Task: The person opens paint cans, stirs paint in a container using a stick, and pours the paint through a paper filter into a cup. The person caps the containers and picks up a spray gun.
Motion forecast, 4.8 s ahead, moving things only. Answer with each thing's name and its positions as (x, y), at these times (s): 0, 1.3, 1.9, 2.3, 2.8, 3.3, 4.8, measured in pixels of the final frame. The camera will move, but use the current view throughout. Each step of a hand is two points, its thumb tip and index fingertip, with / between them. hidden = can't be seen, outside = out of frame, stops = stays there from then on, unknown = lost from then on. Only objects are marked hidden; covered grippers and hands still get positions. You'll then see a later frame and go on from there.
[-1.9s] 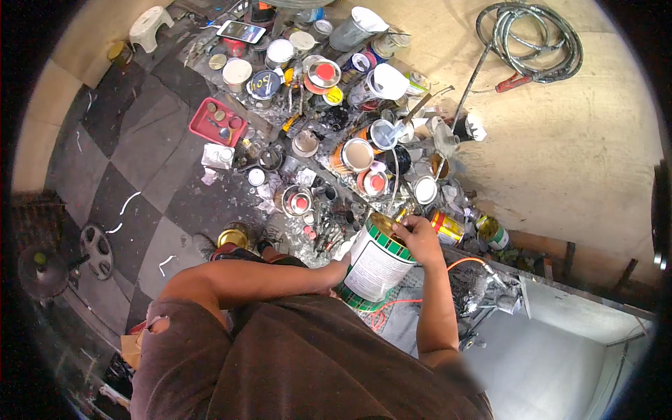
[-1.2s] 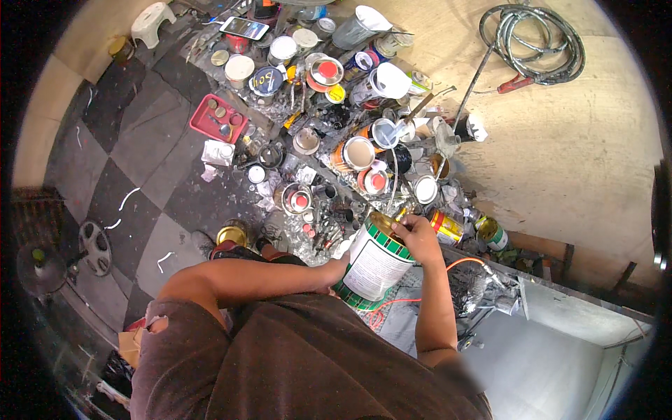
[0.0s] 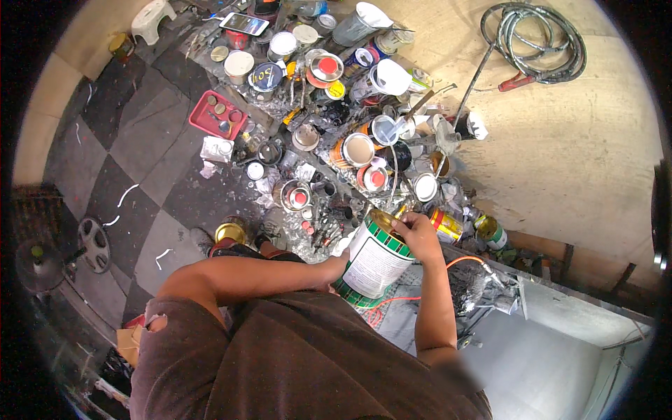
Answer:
green and white paint can with gold lid: (376, 259) (364, 237) (257, 218) (228, 190) (217, 194) stops
orange can of grey paint: (382, 130) (382, 130) (382, 130) (382, 130) (382, 130) (382, 130) (396, 122)
flat stirring stick: (415, 108) (415, 108) (415, 108) (415, 108) (415, 108) (415, 108) (429, 100)
left hand: (348, 250)/(349, 267) (349, 218)/(354, 229) (218, 279)/(213, 266) (214, 291)/(201, 277) (212, 298)/(199, 285) (221, 277)/(215, 271) (223, 272)/(216, 260)
right hand: (394, 223)/(399, 229) (395, 211)/(402, 216) (283, 211)/(291, 207) (238, 205)/(242, 197) (217, 229)/(216, 230) (381, 149)/(398, 150) (380, 123)/(426, 118)

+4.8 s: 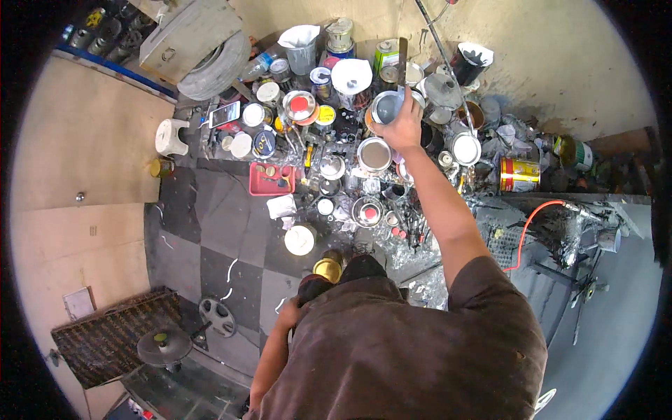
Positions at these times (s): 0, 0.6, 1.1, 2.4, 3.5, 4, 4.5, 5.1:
orange can of grey paint: (386, 110) (349, 236) (312, 322) (328, 407) (317, 389) (313, 390) (316, 391) (320, 391)
flat stirring stick: (402, 67) (365, 168) (327, 310) outside outside outside outside outside
left hand: (310, 305)/(305, 298) (359, 269)/(329, 213) (309, 340)/(304, 305) (318, 414)/(336, 406) (302, 393)/(325, 388) (300, 393)/(323, 390) (302, 395)/(325, 391) (306, 396)/(329, 389)
right hand: (374, 121)/(410, 87) (339, 261)/(381, 204) (306, 322)/(316, 318) outside (305, 418)/(308, 415) (314, 417)/(319, 415) (306, 419)/(309, 416) outside/(311, 418)

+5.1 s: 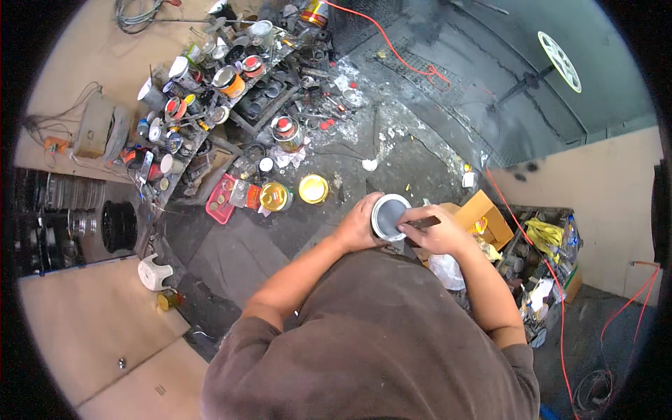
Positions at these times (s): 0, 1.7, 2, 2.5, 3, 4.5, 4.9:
orange can of grey paint: (391, 217) (385, 208) (382, 209) (383, 212) (378, 206) (388, 215) (402, 213)
flat stirring stick: (419, 223) (420, 208) (423, 204) (419, 213) (423, 205) (417, 217) (438, 219)
left hand: (390, 240)/(382, 194) (385, 232)/(371, 186) (383, 232)/(368, 187) (384, 234)/(370, 189) (380, 229)/(366, 183) (386, 240)/(377, 192) (402, 237)/(391, 191)
right hand: (404, 230)/(402, 224) (401, 212)/(400, 209) (400, 208)/(400, 207) (407, 215)/(406, 212) (406, 205)/(408, 201) (408, 215)/(405, 211) (425, 227)/(421, 222)

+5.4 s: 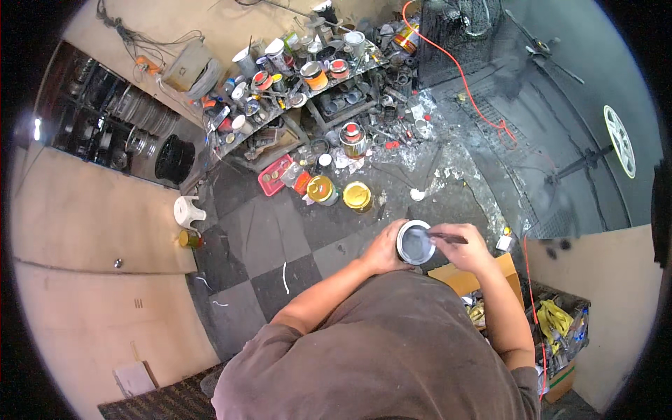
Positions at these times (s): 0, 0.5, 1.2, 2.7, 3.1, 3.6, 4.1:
orange can of grey paint: (416, 243) (410, 237) (383, 218) (382, 225) (385, 224) (377, 221) (396, 188)
flat stirring stick: (446, 237) (438, 239) (410, 217) (411, 228) (410, 224) (405, 210) (423, 182)
left hand: (413, 265)/(409, 221) (407, 259)/(402, 216) (377, 239)/(376, 194) (370, 240)/(384, 201) (371, 237)/(384, 200) (366, 234)/(376, 197) (389, 206)/(390, 165)
right hand: (434, 239)/(433, 232) (435, 244)/(430, 237) (399, 217)/(399, 211) (396, 225)/(396, 225) (400, 220)/(401, 219) (389, 210)/(389, 208) (412, 184)/(410, 185)

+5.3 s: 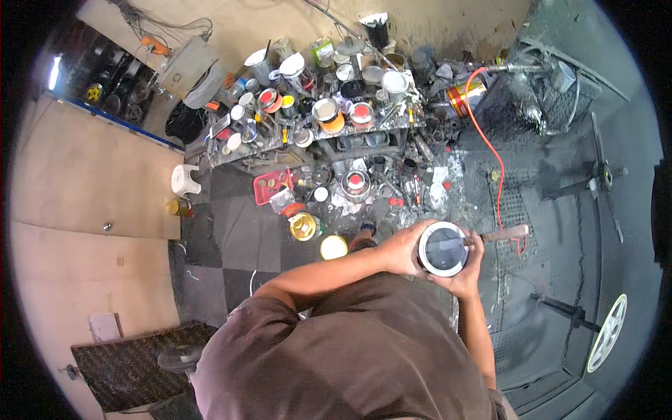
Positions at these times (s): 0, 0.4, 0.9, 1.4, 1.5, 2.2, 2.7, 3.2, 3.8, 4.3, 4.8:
orange can of grey paint: (443, 249) (457, 209) (468, 185) (480, 170) (484, 166) (580, 131) (597, 87) (589, 69) stops
flat stirring stick: (489, 236) (508, 208) (517, 190) (532, 182) (539, 178) (611, 141) (616, 76) (596, 44) (589, 41) stops
white paper cone filter: (292, 65) (292, 65) (294, 67) (285, 41) (294, 37) (558, 55) (571, 69) stops
left hand: (430, 281)/(441, 223) (370, 139)/(369, 123) (286, 78)/(284, 78) (279, 59)/(275, 57) (285, 53)/(284, 51) (540, 56)/(538, 53) (558, 65)/(556, 62) (554, 67)/(554, 60) (541, 116)/(541, 108) (527, 147)/(532, 157) (512, 145)/(518, 154)
right hand: (426, 279)/(472, 231) (442, 224)/(501, 199) (455, 185)/(516, 179) (467, 174)/(524, 170) (470, 169)/(526, 166) (568, 134)/(601, 122) (594, 97)/(608, 70) (588, 81)/(593, 47) (589, 82)/(589, 44) stops

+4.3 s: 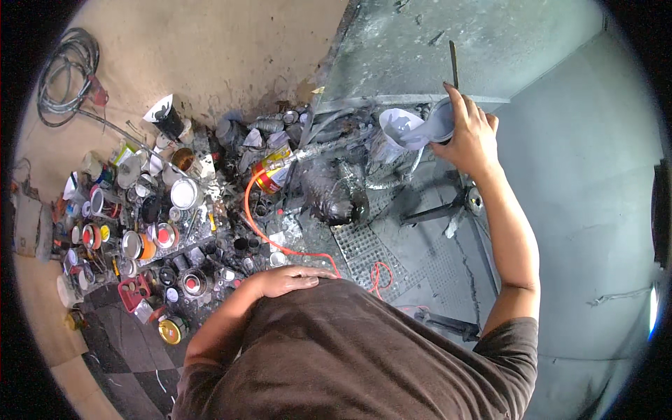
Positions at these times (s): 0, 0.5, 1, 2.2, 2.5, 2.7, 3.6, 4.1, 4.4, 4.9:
orange can of grey paint: (442, 122) (441, 121) (463, 136) (103, 204) (91, 172) (104, 167) (143, 143) (122, 157) stops
flat stirring stick: (454, 67) (448, 66) (500, 65) (111, 120) (99, 114) (112, 123) (166, 111) (129, 141) stops
small metal can with red cap: (165, 235) (165, 235) (165, 235) (165, 235) (165, 235) (165, 235) (165, 235) (165, 235) (167, 236) (223, 274)
left hand: (320, 284)/(336, 280) (297, 288)/(315, 283) (288, 289)/(299, 285) (200, 355)/(203, 355) (205, 370)/(210, 370) (223, 367)/(228, 367) (197, 360)/(198, 360) (181, 272)/(178, 269) (190, 237)/(166, 240) (243, 287)/(221, 267)
right hand: (439, 143)/(448, 83) (438, 144)/(443, 83) (451, 117)/(483, 71) (101, 206)/(95, 141) (84, 173)/(88, 125) (98, 171)/(101, 130) (130, 145)/(146, 125) (152, 265)/(154, 262) (233, 287)/(237, 279) (258, 301)/(257, 266)

